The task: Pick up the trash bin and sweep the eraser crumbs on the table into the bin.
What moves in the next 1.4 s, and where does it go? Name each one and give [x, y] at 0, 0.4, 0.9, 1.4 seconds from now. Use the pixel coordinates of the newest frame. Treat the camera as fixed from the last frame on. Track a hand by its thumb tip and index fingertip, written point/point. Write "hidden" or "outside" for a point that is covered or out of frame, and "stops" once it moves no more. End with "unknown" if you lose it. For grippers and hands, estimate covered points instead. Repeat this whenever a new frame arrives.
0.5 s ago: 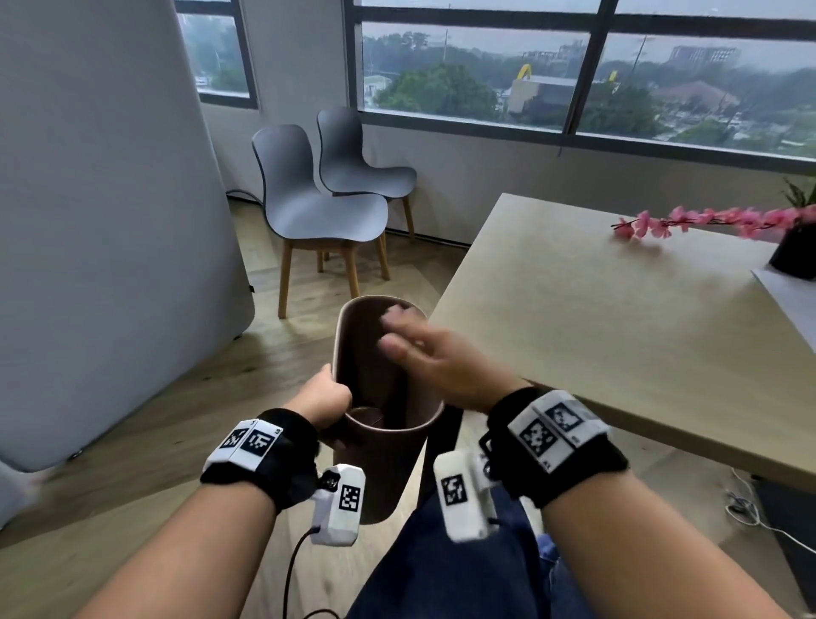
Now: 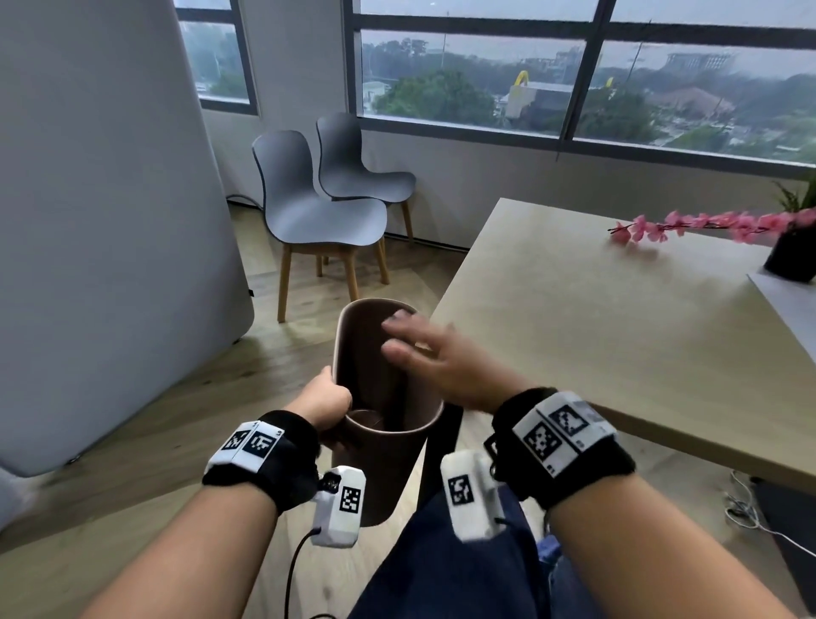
right hand: [388, 345]/[387, 321] [405, 298]/[437, 298] [392, 340]/[411, 333] [497, 433]/[476, 430]

